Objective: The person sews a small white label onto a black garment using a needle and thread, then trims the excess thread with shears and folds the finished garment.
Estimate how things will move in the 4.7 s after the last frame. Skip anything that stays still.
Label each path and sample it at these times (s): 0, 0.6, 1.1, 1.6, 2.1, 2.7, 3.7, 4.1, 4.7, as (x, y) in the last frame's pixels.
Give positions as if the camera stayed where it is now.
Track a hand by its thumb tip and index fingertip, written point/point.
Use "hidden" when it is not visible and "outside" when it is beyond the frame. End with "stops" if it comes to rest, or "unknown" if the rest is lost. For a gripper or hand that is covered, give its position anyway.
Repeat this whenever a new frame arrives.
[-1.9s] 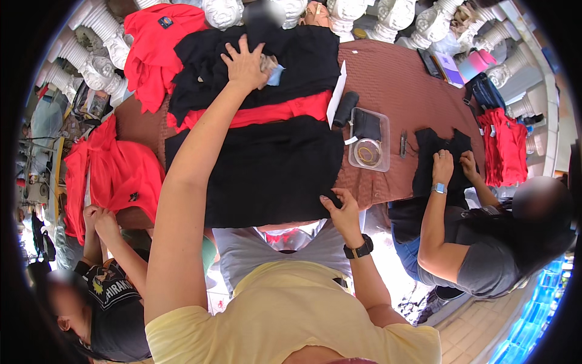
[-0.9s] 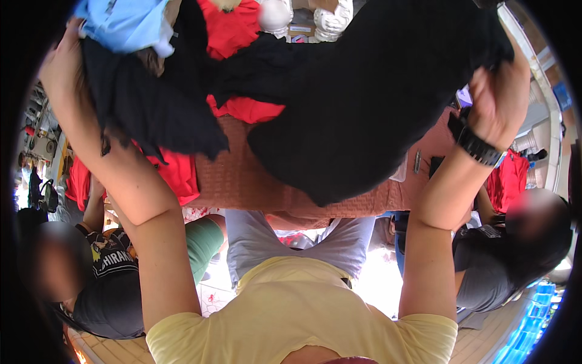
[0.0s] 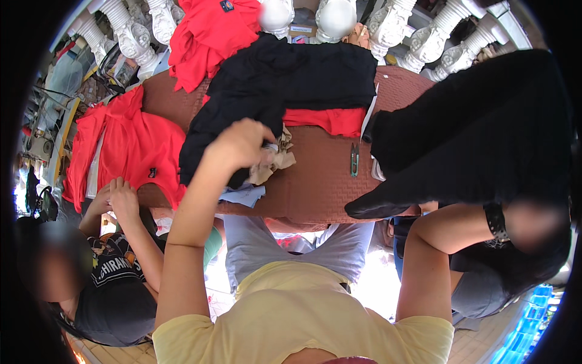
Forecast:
black sleeveless garment: (477, 136) (477, 112) (262, 18) (291, 74) (291, 74) (291, 74) hidden hidden hidden
black sleeveless garment: hidden (263, 43) (113, 77) (135, 145) (228, 133) (228, 71) (297, 90) (300, 98) (321, 123)
bunch of black garments: (227, 118) (233, 121) (233, 121) (233, 121) (184, 165) (151, 81) (300, 114) stops
bundle of tan and light blue cloth: (264, 168) (254, 175) (254, 175) (254, 175) (243, 180) (291, 26) hidden hidden (304, 102)
left hand: (266, 156)/(268, 141) (247, 25)/(244, 27) (70, 50)/(73, 44) (125, 92)/(130, 80) (216, 141)/(218, 133) outside (294, 95)/(278, 61) (221, 41)/(221, 40) (277, 121)/(282, 106)
right hand: (561, 180)/(563, 168) (536, 104)/(539, 74) outside (357, 70)/(375, 61) (239, 136)/(264, 126) outside outside (389, 28)/(379, 40) outside

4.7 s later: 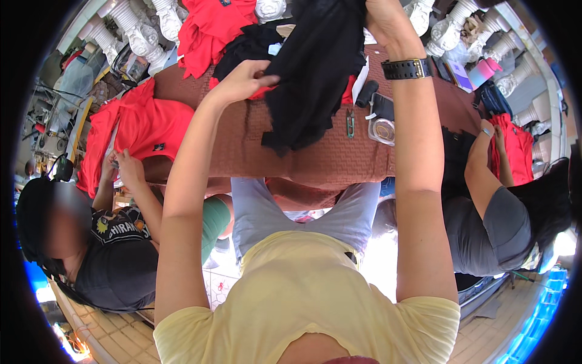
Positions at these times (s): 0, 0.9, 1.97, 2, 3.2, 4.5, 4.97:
black sleeveless garment: (311, 77) (299, 154) (298, 130) (297, 128) (286, 141) (297, 143) (298, 140)
bunch of black garments: (246, 50) (246, 50) (246, 50) (246, 50) (246, 50) (246, 50) (305, 46)
left hand: (276, 83)/(280, 73) (227, 224)/(250, 210) (239, 121)/(240, 117) (230, 117)/(234, 113) (176, 100)/(175, 93) (304, 45)/(289, 6) (307, 48)/(303, 26)
right hand: outside (374, 175)/(365, 175) (364, 123)/(361, 125) (370, 121)/(367, 123) (392, 141)/(389, 132) (363, 167)/(374, 159) (348, 163)/(353, 163)

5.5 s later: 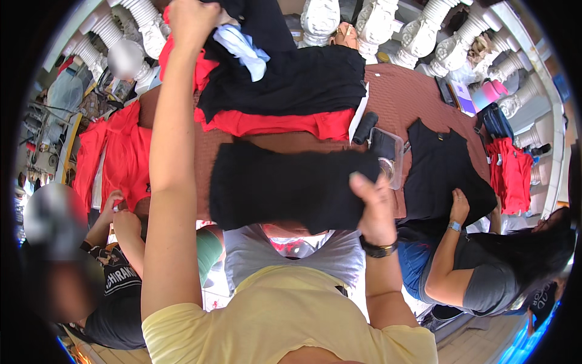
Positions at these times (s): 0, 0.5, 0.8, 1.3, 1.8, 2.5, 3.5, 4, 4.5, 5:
black sleeveless garment: (291, 187) (476, 185) (474, 164) (425, 81) (467, 127) (442, 113) (278, 24) (282, 78) (282, 90) (282, 90)
bunch of black garments: (255, 27) (125, 184) (224, 152) hidden hidden hidden hidden hidden hidden hidden
bundle of tan and light blue cloth: (238, 44) (115, 187) (218, 210) (253, 228) stops
right hand: (352, 179)/(348, 158) (555, 192)/(559, 144) (560, 144)/(561, 113) unknown

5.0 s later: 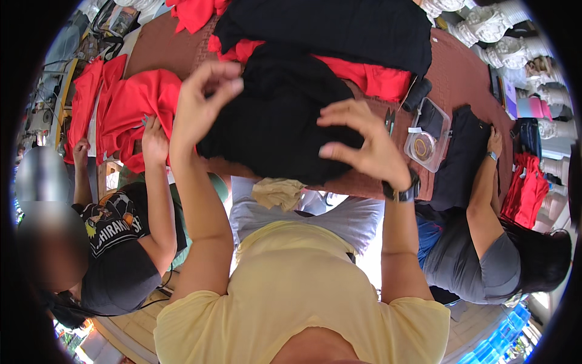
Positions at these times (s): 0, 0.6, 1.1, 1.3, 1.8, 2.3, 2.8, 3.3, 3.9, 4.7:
black sleeveless garment: (282, 118) (304, 118) (339, 85) (378, 58) (534, 157) (410, 172) (383, 174) (389, 168) (375, 164) (282, 146)
bunch of black garments: hidden hidden (260, 187) (260, 187) (260, 187) (260, 187) (247, 112) (286, 75) (328, 41) (328, 41)
bundle of tan and light blue cloth: (277, 194) (277, 194) (277, 194) (277, 194) (277, 194) (277, 194) (301, 153) (307, 114) (320, 44) (320, 44)
left hand: (241, 87)/(239, 70) (266, 119)/(260, 108) (256, 99)/(245, 84) (263, 123)/(253, 117) outside (264, 108)/(265, 78) (278, 140)/(285, 105) unknown
right hand: (325, 146)/(327, 119) (340, 78)/(336, 83) (380, 52)/(387, 17) (425, 36)/(429, 8) unknown

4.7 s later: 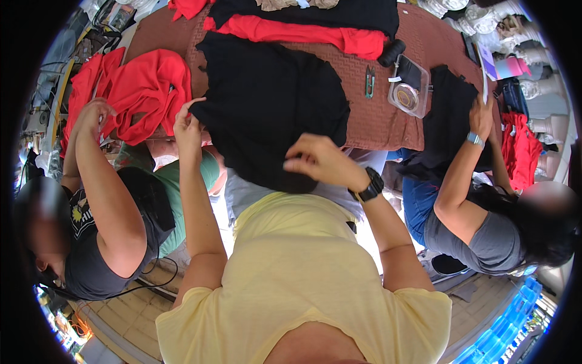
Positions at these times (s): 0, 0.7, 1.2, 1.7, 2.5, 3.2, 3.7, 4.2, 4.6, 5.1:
black sleeveless garment: (271, 109) (271, 121) (271, 117) (273, 173) (240, 154) (287, 110) (275, 112) (287, 117) (294, 118) (309, 128)
left hand: (199, 107)/(202, 96) (196, 142)/(205, 133) (234, 63)/(222, 59) (155, 114)/(142, 115) (136, 115)/(137, 91) (238, 64)/(226, 43) (206, 117)/(198, 120) (337, 77)/(346, 67) (350, 98)/(353, 74) (351, 95)/(354, 75)
right hand: (292, 163)/(294, 154) (368, 136)/(374, 137) (310, 87)/(318, 84) (411, 205)/(416, 201) (337, 191)/(344, 179) (344, 82)/(347, 72) (335, 95)/(338, 82) (343, 94)/(343, 83) (352, 160)/(360, 154) (386, 147)/(390, 142)

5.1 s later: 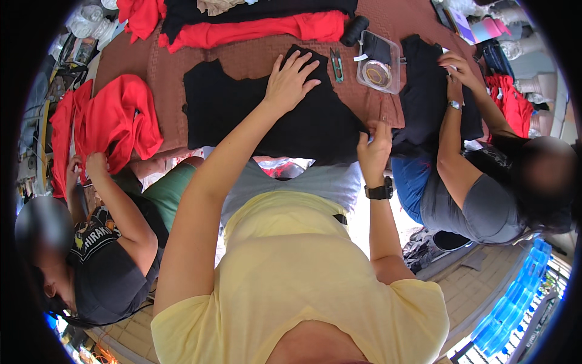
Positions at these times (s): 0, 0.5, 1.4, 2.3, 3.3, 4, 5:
black sleeveless garment: (282, 123) (260, 109) (263, 111) (261, 111) (274, 110) (254, 110) (253, 111)
left hand: (318, 82)/(319, 61) (210, 76)/(198, 72) (214, 74)/(204, 64) (209, 53)/(205, 41) (296, 45)/(295, 39) (193, 90)/(182, 87) (183, 152)/(182, 152)
right hand: (363, 129)/(367, 123) (297, 75)/(301, 65) (292, 69)/(302, 49) (293, 69)/(303, 50) (300, 66)/(309, 50) (296, 69)/(298, 52) (297, 62)/(300, 44)

